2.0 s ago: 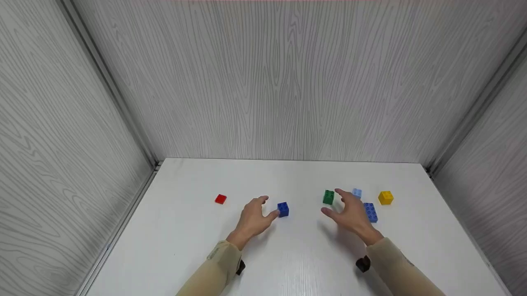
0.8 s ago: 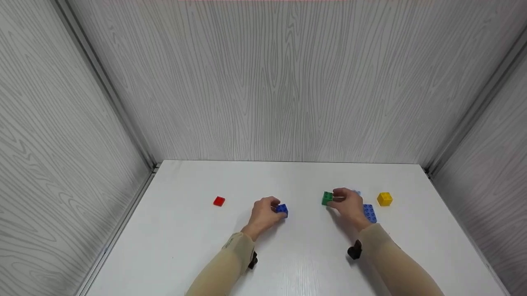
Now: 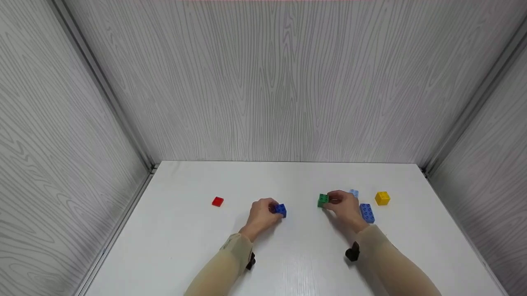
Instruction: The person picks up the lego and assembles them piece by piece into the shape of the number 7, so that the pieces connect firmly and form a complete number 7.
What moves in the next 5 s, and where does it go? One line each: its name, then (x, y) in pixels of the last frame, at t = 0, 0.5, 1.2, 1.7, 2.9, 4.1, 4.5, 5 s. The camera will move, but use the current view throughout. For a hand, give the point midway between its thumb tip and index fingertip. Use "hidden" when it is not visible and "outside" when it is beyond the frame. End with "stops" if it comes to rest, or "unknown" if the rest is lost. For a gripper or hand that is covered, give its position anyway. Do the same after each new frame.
dark blue square brick: (281, 210) (281, 211) (283, 215) (283, 217) (284, 219) stops
green square brick: (323, 201) (322, 203) (315, 206) (310, 206) (287, 210) stops
right hand: (322, 196) (320, 197) (314, 200) (308, 201) (285, 206) (281, 207) (280, 207) (297, 200)

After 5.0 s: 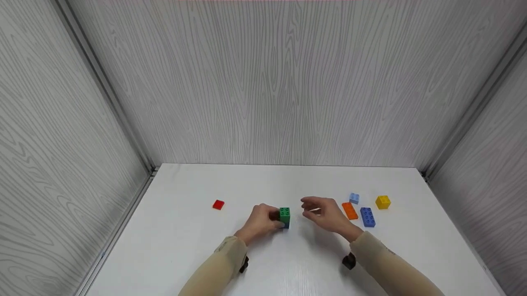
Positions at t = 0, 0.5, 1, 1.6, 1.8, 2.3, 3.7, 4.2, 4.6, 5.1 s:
yellow square brick: (383, 202) (383, 202) (383, 202) (383, 202) (383, 201) (383, 202) (372, 198) (356, 197) (343, 197) (326, 197)
right hand: (298, 203) (326, 194) (356, 190) (377, 193) (379, 195) (381, 197) (369, 191) (354, 191) (341, 190) (323, 192)

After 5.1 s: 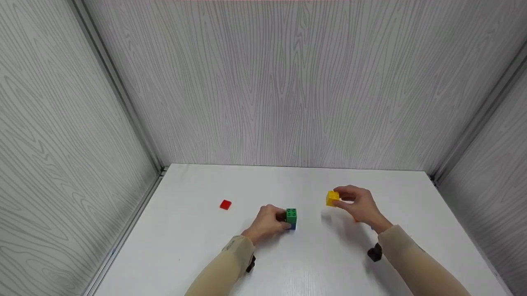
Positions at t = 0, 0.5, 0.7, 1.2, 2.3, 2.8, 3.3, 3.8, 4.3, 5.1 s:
yellow square brick: (333, 198) (319, 201) (313, 202) (299, 206) (292, 209) stops
right hand: (330, 193) (315, 195) (309, 196) (293, 201) (286, 203) (287, 204) (286, 204) (296, 198) (332, 198) (350, 208)

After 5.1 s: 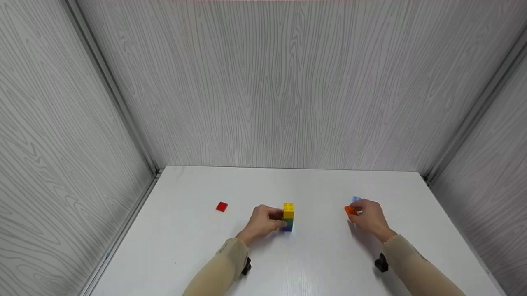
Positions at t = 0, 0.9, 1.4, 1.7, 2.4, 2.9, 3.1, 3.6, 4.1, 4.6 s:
long orange brick: (350, 212) (348, 212) (348, 213) (345, 211) (333, 200) (320, 199) (313, 198) (297, 201) (288, 202) (284, 204)
left hand: (282, 214) (282, 213) (282, 213) (282, 213) (282, 213) (282, 213) (282, 213) (283, 213) (283, 211) (279, 196)
right hand: (346, 208) (346, 211) (347, 213) (341, 208) (331, 198) (318, 197) (311, 195) (295, 197) (286, 198) (282, 200)

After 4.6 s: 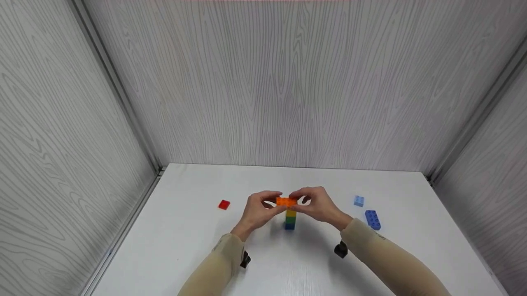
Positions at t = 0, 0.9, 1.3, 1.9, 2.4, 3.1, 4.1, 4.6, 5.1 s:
small red brick: (224, 204) (224, 204) (224, 204) (224, 204) (224, 204) (224, 205) (227, 207) (236, 204) (246, 201)
left hand: (282, 195) (282, 199) (280, 199) (261, 199) (243, 200) (228, 199) (227, 203) (235, 200) (247, 197)

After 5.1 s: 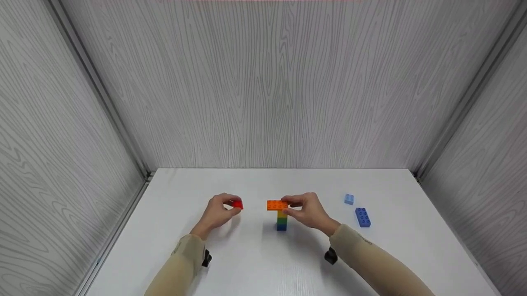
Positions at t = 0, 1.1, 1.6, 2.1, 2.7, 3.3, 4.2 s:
small red brick: (237, 204) (261, 204) stops
left hand: (238, 200) (262, 200) (265, 199) stops
right hand: (278, 201) (277, 201) (277, 201) (277, 201) (282, 199) (317, 205) (356, 214)

